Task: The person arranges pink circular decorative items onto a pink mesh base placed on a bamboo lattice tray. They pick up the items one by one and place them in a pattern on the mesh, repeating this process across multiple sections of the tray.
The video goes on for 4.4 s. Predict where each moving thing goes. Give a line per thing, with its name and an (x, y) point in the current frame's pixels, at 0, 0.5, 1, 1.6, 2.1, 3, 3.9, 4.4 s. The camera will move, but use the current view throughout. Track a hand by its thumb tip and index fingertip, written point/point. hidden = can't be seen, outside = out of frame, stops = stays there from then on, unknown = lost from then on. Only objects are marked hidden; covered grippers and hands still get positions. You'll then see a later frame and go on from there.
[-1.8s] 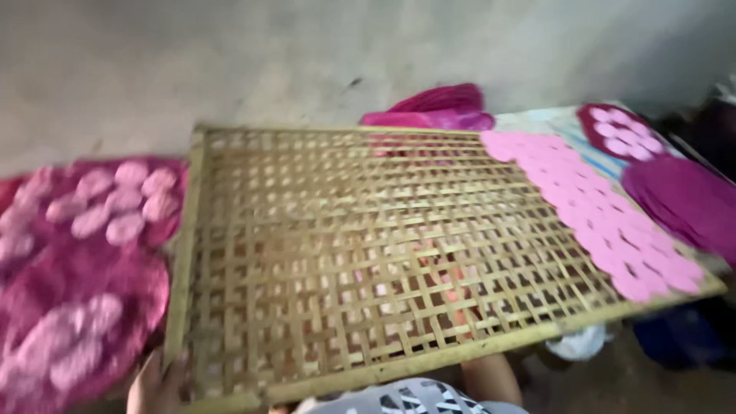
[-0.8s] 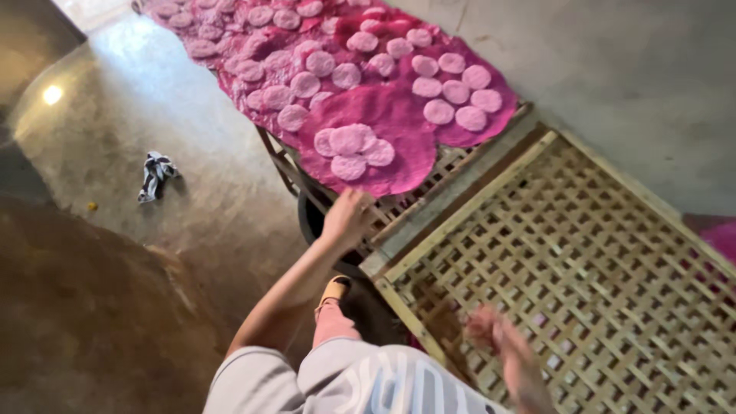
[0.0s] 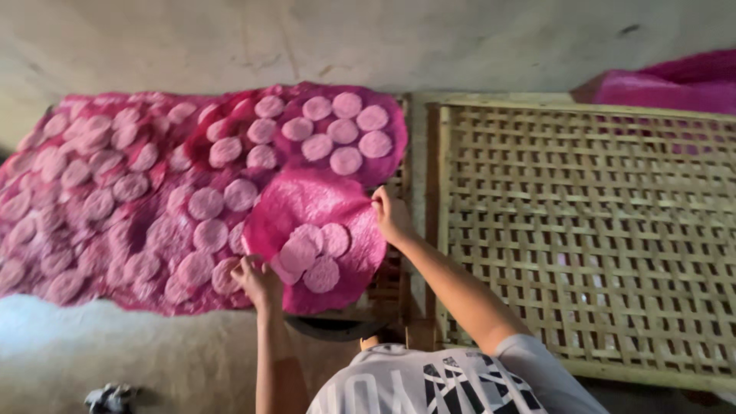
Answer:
purple mesh with a cluster of discs: (315, 239) (514, 188) (503, 190) (439, 152) stops
stack of red mesh sheets with discs: hidden hidden hidden (103, 151) (103, 151) (70, 128) (119, 140) (124, 132)
single red mesh sheet: hidden hidden hidden hidden hidden (113, 137) (153, 150) (156, 139)
left hand: (267, 264)/(259, 258) (421, 202)/(420, 186) (445, 206)/(432, 184) (268, 285)/(245, 280) (158, 338)/(138, 339) (45, 169)/(35, 166) (78, 154)/(77, 149) (87, 145)/(89, 137)
right hand: (376, 201)/(379, 197) (584, 192)/(596, 183) (508, 220)/(520, 191) (389, 210)/(387, 202) (277, 188)/(274, 182) (162, 122)/(174, 117) (199, 145)/(207, 144) (194, 139)/(200, 135)

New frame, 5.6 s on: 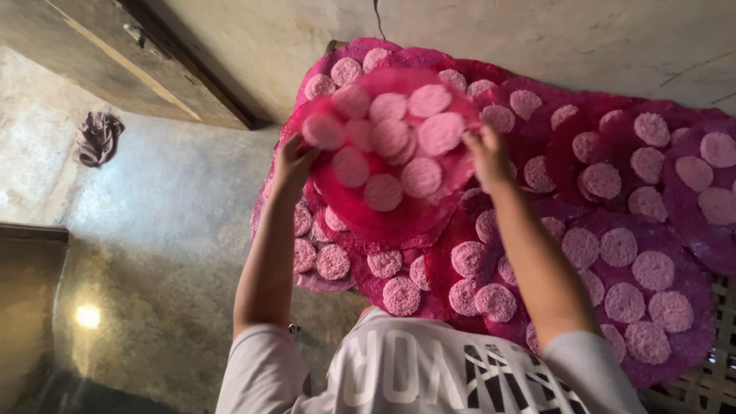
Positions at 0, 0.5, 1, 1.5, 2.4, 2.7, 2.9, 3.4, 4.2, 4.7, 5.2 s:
stack of red mesh sheets with discs: (385, 152) (378, 169) (389, 168) (639, 295) outside outside stops
single red mesh sheet: (385, 147) (380, 168) (388, 163) (628, 279) outside outside stops
left hand: (320, 150)/(319, 134) (323, 189)/(302, 174) (337, 174)/(336, 162) (583, 239)/(586, 218) outside outside outside outside outside outside outside
right hand: (468, 134)/(467, 129) (438, 144)/(446, 142) (461, 144)/(472, 131) outside outside outside outside outside outside outside outside

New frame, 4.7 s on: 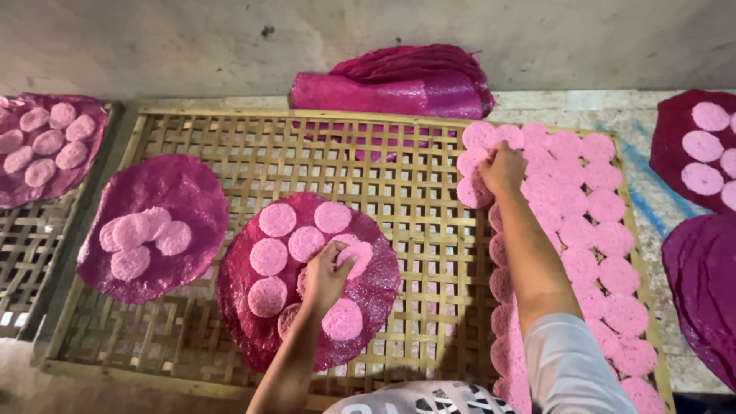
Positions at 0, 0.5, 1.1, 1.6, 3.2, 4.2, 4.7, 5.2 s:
pink disc: (354, 259) (423, 237) (466, 222) (466, 211) stops
pink disc: (332, 216) (332, 216) (337, 214) (456, 250) (469, 237) stops
pink disc: (343, 244) (343, 244) (343, 244) (340, 251) (472, 268) stops
pink disc: (306, 243) (306, 243) (306, 243) (306, 243) (290, 242) (431, 334) (463, 341) (472, 337)
pink disc: (342, 319) (342, 319) (342, 319) (342, 319) (448, 308) (472, 302) stops
pink disc: (313, 282) (313, 282) (313, 282) (313, 282) (313, 282) (313, 282) (319, 289) (454, 376)
pink disc: (293, 322) (293, 322) (293, 322) (293, 322) (293, 322) (293, 322) (293, 322) (319, 324)
left hand: (353, 257)/(349, 252) (380, 230)/(379, 218) (339, 221)/(333, 211) (342, 252)/(341, 230) (297, 255)/(284, 227) (353, 322)/(353, 293) (316, 287)/(313, 275) (337, 339)/(342, 309)
right hand: (483, 162)/(491, 155) (436, 231)/(429, 228) (468, 221)/(473, 212) (458, 255)/(463, 239) (449, 316)/(456, 298) (431, 336)/(437, 317) (455, 344)/(465, 329) (452, 373)/(458, 360)

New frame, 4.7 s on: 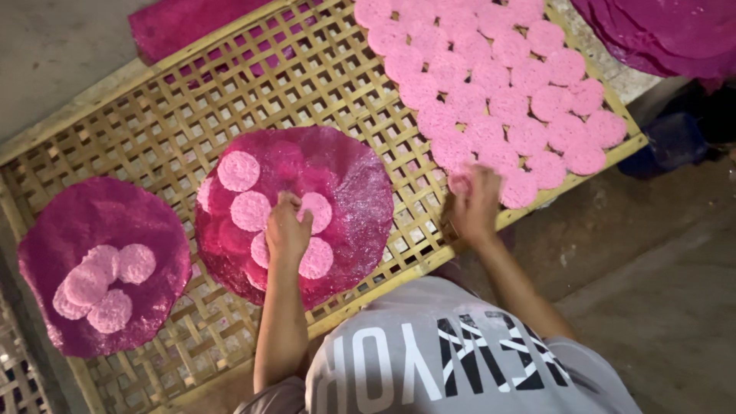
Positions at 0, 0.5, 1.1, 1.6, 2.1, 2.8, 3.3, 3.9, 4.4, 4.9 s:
single red mesh sheet: (300, 214) (300, 214) (300, 214) (300, 214) (300, 214) (300, 214) (328, 172) (342, 168) (326, 178) (342, 161)
pink disc: (314, 213) (471, 214) (485, 208) hidden hidden hidden hidden hidden hidden hidden
pink disc: (314, 258) (334, 244) (365, 224) outside outside stops
pink disc: (238, 170) (238, 170) (238, 170) (249, 140) (247, 118) (344, 7) (337, 3) stops
pink disc: (251, 210) (251, 210) (251, 210) (251, 210) (251, 210) (249, 166) (277, 111) (282, 104) (346, 38) (349, 34)
pink disc: (263, 250) (263, 250) (263, 250) (263, 250) (263, 250) (263, 250) (263, 250) (263, 250) (263, 250) (291, 140)
left hand: (311, 213)/(301, 205) (357, 240)/(345, 213) (370, 240)/(356, 224) (263, 170)/(235, 157) (257, 148)/(220, 129) (267, 208)/(243, 197) (299, 151)/(282, 143) (275, 179)/(255, 172) (260, 207)/(246, 205) (287, 179)/(287, 171)
right hand: (459, 185)/(461, 166) (468, 214)/(467, 201) (407, 216)/(389, 226) (356, 3)/outside (327, 24)/(317, 20) (357, 12)/outside (308, 132)/(305, 147) (301, 139)/(300, 132) (363, 50)/(359, 39) (322, 140)/(321, 140)

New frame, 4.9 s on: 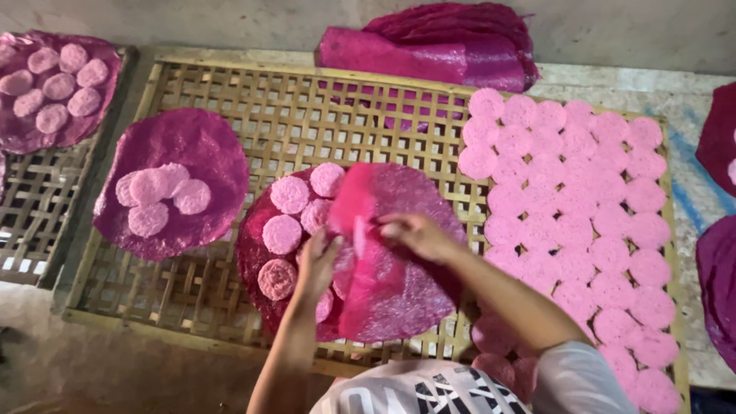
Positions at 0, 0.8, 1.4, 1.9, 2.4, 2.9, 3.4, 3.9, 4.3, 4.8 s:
single red mesh sheet: (393, 253) (355, 260) (590, 219) outside (735, 315) stops
pink disc: (361, 235) (469, 197) (463, 213) stops
pink disc: (329, 179) (329, 179) (329, 179) (329, 179) (329, 179) (337, 193) (454, 235) (459, 246) stops
pink disc: hidden hidden (338, 233) (338, 233) (338, 233) (338, 233) (359, 219) (379, 231) (455, 276) (462, 267)
pink disc: hidden hidden (353, 278) (353, 278) (353, 278) (353, 278) (353, 278) (353, 278) (369, 260) (405, 292)
left hand: (338, 238)/(343, 228) (291, 262)/(296, 255) (307, 269)/(308, 247) (315, 291)/(320, 276) (316, 220)/(310, 208) (348, 177)/(337, 170) (368, 210)/(364, 189) (387, 225)/(388, 223) (376, 248)/(370, 225) (400, 294)/(401, 279)
right hand: (388, 226)/(388, 222) (470, 188)/(475, 175) (668, 238)/(672, 211) outside unknown

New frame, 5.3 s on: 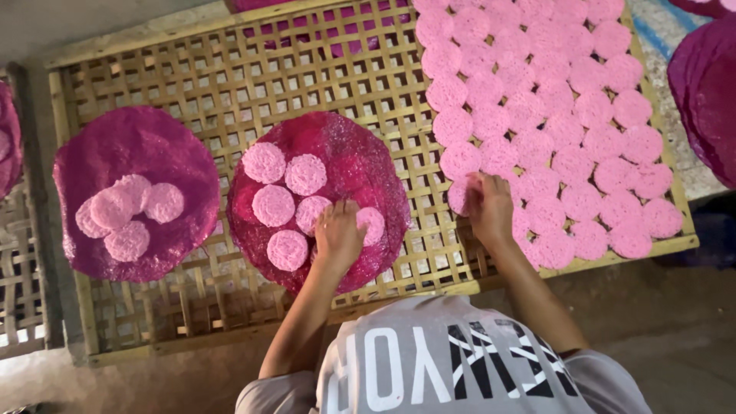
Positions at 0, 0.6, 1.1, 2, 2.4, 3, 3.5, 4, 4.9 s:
pink disc: (465, 195) (476, 175) stops
pink disc: (402, 248) (459, 231) (478, 217) (486, 204) (486, 204) (486, 204) (486, 204) (486, 204) hidden
pink disc: (306, 175) (310, 166) (321, 174) (482, 249) (486, 232) hidden hidden hidden hidden
pink disc: (368, 225) (368, 225) (368, 225) (346, 250) (349, 263) (414, 23) outside stops
pink disc: (265, 162) (265, 162) (265, 162) (265, 162) (265, 162) (274, 136) (286, 126) (375, 56) (404, 10)
pink disc: (273, 205) (273, 205) (273, 205) (273, 205) (273, 205) (273, 205) (273, 205) (273, 205) (349, 111)
left hand: (365, 226)/(354, 210) (330, 172)/(308, 146) (324, 172)/(315, 175) (338, 253)/(339, 236) (335, 264)/(336, 251) (287, 159)/(260, 150) (283, 137)/(267, 131) (335, 133)/(319, 115) (356, 154)/(341, 146)
right hand: (471, 191)/(474, 176) (461, 234)/(464, 218) (458, 229)/(460, 214) (471, 250)/(489, 225) (401, 255)/(394, 245) (419, 43)/(415, 33) outside (382, 60)/(377, 52) (360, 128)/(351, 135)

